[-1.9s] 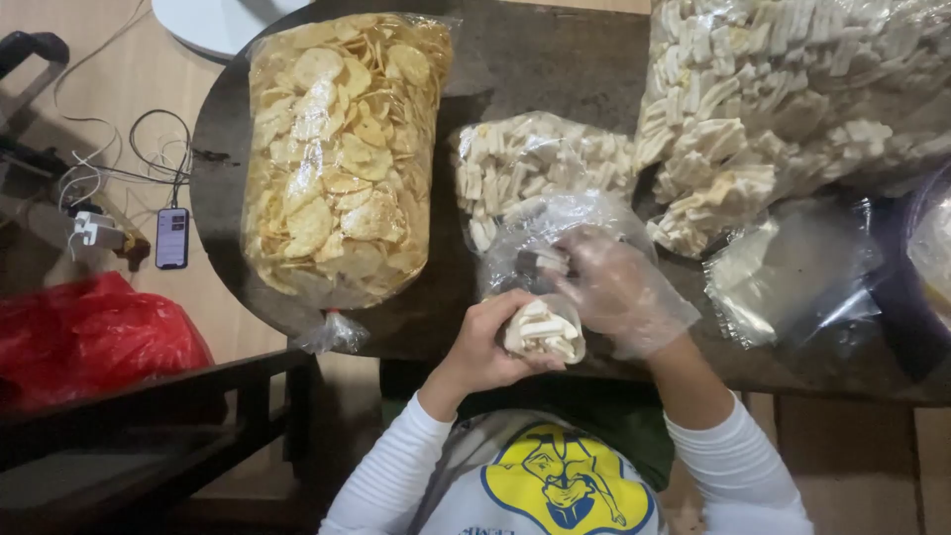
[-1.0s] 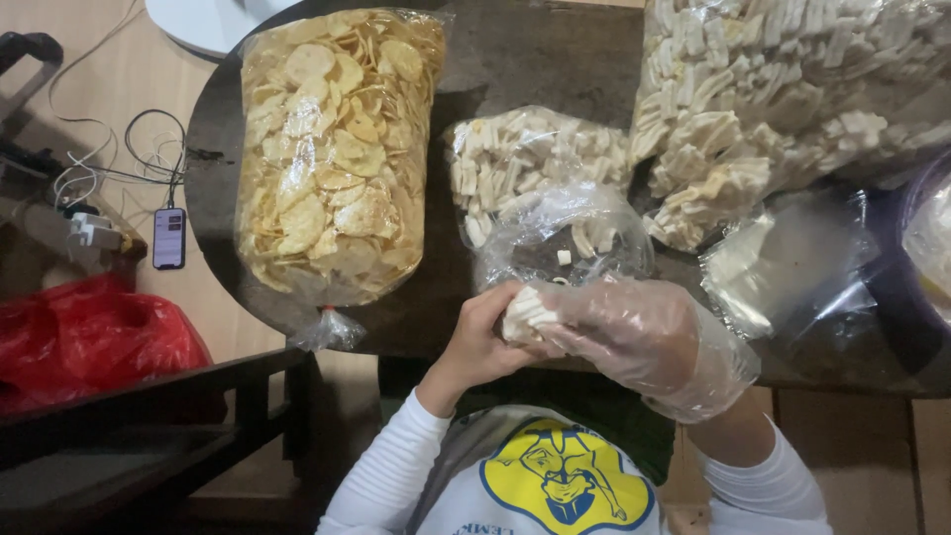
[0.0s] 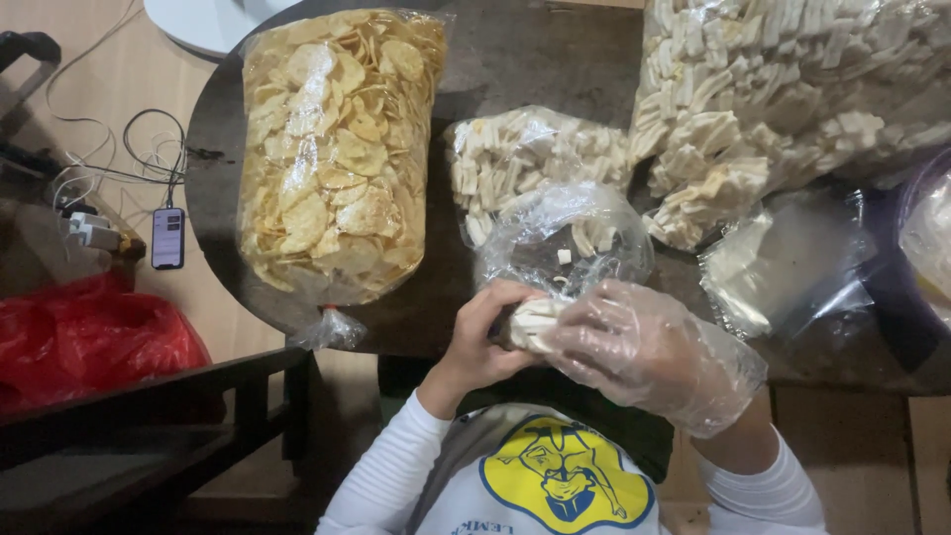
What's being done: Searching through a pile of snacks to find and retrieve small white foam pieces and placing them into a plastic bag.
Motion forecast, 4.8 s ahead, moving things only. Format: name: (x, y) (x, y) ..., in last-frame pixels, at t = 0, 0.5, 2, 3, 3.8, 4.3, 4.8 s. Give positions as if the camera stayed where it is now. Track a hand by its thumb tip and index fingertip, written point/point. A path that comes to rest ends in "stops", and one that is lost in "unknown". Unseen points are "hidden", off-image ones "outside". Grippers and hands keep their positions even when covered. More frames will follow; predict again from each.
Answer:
right hand: (548, 352)/(548, 334) (551, 351)/(545, 336) (555, 276)/(557, 255) (557, 299)/(556, 291) (597, 249)/(594, 259) (538, 242)/(569, 242) (528, 255)/(564, 255)

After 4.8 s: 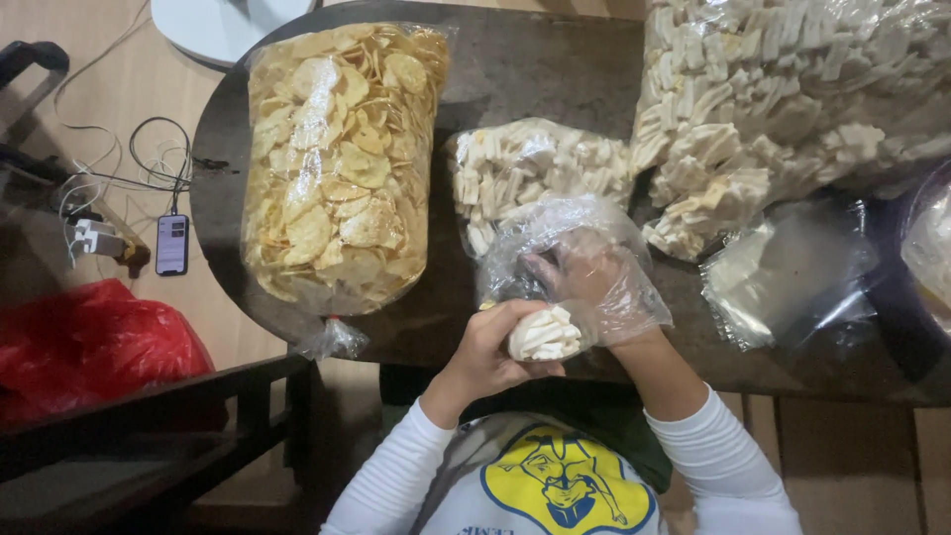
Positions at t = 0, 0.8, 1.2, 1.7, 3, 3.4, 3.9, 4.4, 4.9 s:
small clear pouch of white snack sticks: (545, 334) (545, 327) (541, 327) (538, 320) (560, 326) (557, 331) (561, 321) stops
left hand: (568, 371)/(554, 313) (566, 365)/(548, 306) (569, 360)/(551, 307) (564, 353)/(542, 299) (558, 308)/(552, 282) (553, 298)/(545, 283) (541, 284)/(544, 307) (543, 291)/(544, 305) (551, 293)/(542, 303)
right hand: (531, 264)/(566, 264) (591, 317)/(597, 293) (577, 346)/(565, 337) (587, 270)/(572, 257) (571, 301)/(580, 270) (561, 294)/(571, 271) (568, 269)/(577, 269) (563, 259)/(570, 259) (570, 263)/(579, 265)

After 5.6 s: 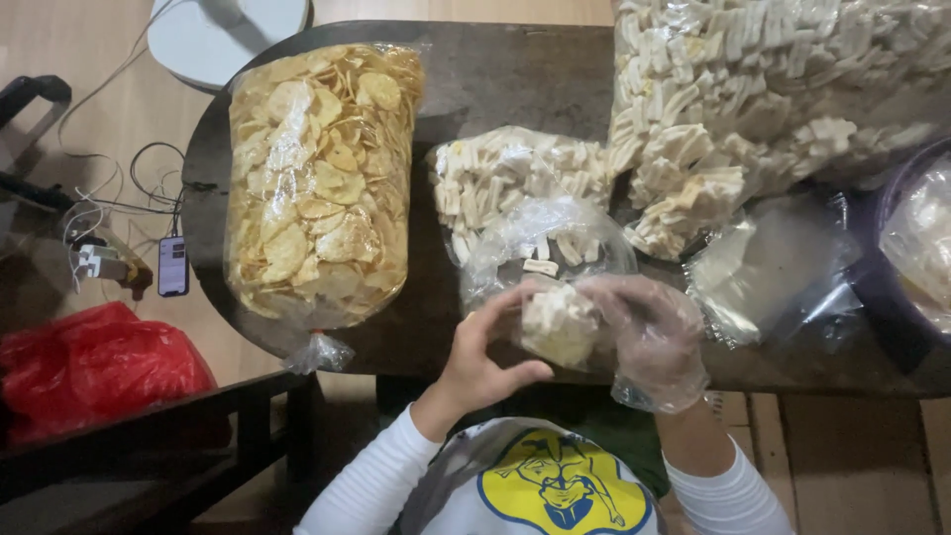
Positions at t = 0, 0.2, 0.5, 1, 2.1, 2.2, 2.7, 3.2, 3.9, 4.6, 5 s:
small clear pouch of white snack sticks: (560, 324) (571, 326) (605, 341) (649, 345) (896, 283) (888, 281) (868, 266) (840, 260) (743, 212) (729, 191) (729, 191)
small clear pouch of white snack sticks: (687, 211) (687, 211) (687, 211) (687, 211) (687, 211) (687, 211) (687, 211) (718, 196) (675, 206) stops
left hand: (563, 378)/(538, 285) (573, 351)/(558, 276) (604, 357)/(602, 300) (672, 366)/(672, 319) (739, 325)/(754, 271) (740, 317)/(748, 257) (767, 281)/(788, 253) (730, 182)/(730, 182) (681, 188)/(675, 189) (655, 330)/(714, 285) (716, 366)/(757, 323)
right hand: (595, 291)/(594, 293) (606, 330)/(609, 325) (644, 348)/(643, 336) (698, 350)/(712, 340) (853, 297)/(927, 271) (874, 307)/(941, 269) (823, 285)/(907, 248) (802, 281)/(865, 252) (719, 235)/(768, 187) (739, 245)/(798, 203) (763, 224)/(818, 198)

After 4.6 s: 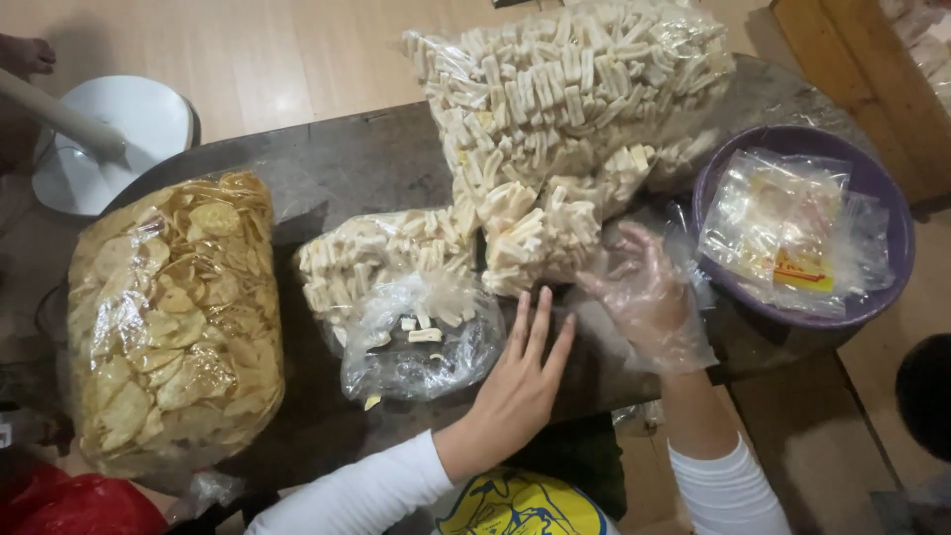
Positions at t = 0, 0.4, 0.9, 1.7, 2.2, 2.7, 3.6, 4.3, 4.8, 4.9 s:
open medium plastic bag of white snack sticks: (401, 300) (401, 300) (401, 300) (390, 293) (395, 292) (409, 284) (397, 288) (398, 302) (390, 297) (379, 290)
left hand: (535, 374)/(571, 320) (586, 399)/(603, 353) outside (413, 370)/(410, 320) (389, 372)/(388, 344) (398, 382)/(408, 314) (412, 366)/(402, 339) (349, 330)/(369, 320) (266, 246)/(319, 230) (284, 271)/(368, 235)
right hand: (582, 278)/(618, 229) (596, 254)/(627, 224) (512, 329)/(516, 314) (456, 360)/(424, 322) (434, 345)/(434, 320) (444, 353)/(451, 322) (457, 352)/(453, 351) (473, 365)/(494, 291) (455, 282)/(426, 239) (478, 278)/(421, 216)

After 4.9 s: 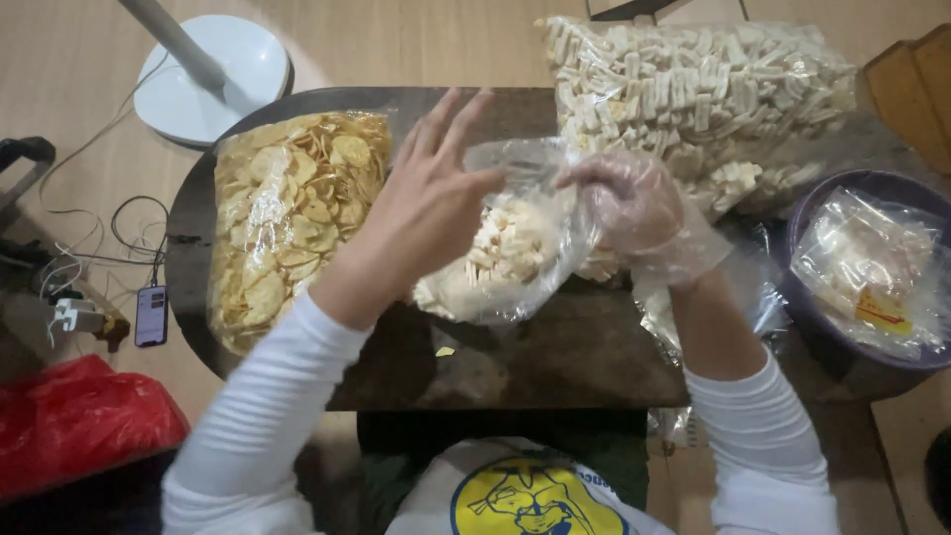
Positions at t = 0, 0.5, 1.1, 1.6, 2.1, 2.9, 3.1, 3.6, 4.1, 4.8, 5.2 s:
open medium plastic bag of white snack sticks: (508, 238) (482, 221) (482, 214) (512, 216) stops
left hand: (437, 201)/(515, 185) (407, 188)/(448, 141) (435, 268)/(452, 260) (562, 351)/(586, 333) (673, 360)/(698, 347) (679, 344)/(690, 334) (683, 334)/(690, 332) (684, 341)/(699, 333) (687, 326)/(702, 327) (679, 319)/(709, 314) (699, 330)/(716, 322)
right hand: (619, 238)/(590, 171) (557, 281)/(550, 249) (565, 234)/(545, 226) (619, 296)/(623, 264) (730, 327)/(736, 306) (715, 327)/(726, 299) (717, 328)/(733, 300) (685, 340)/(724, 297) (715, 324)/(726, 297) (710, 329)/(718, 310) (692, 345)/(703, 312)

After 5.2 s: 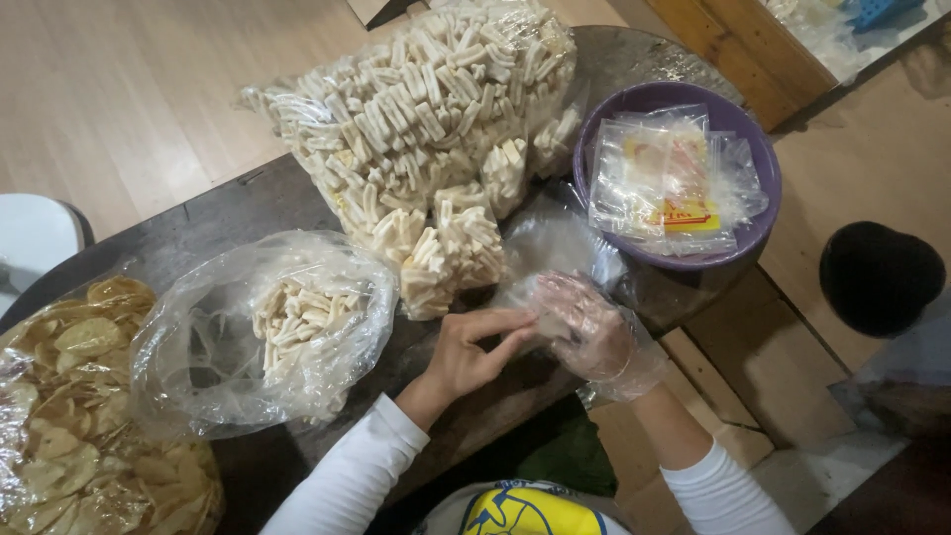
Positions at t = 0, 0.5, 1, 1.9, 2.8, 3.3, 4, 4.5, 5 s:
small empty clear plastic pouch: hidden hidden (544, 309) (547, 309) (515, 333) (441, 423) (453, 431) (446, 414) (408, 445)
left hand: (531, 331)/(539, 317) (527, 336)/(535, 325) (520, 332)/(527, 321) (508, 311)/(523, 302) (475, 331)/(477, 311) (414, 401)/(413, 387) (429, 411)/(424, 403) (438, 433)/(441, 383) (366, 426)/(373, 406)
right hand: (541, 341)/(538, 302) (532, 351)/(530, 299) (534, 339)/(527, 306) (530, 345)/(544, 310) (516, 330)/(531, 322) (570, 349)/(541, 275) (479, 415)/(482, 388) (486, 407)/(479, 392) (439, 471)/(435, 463)

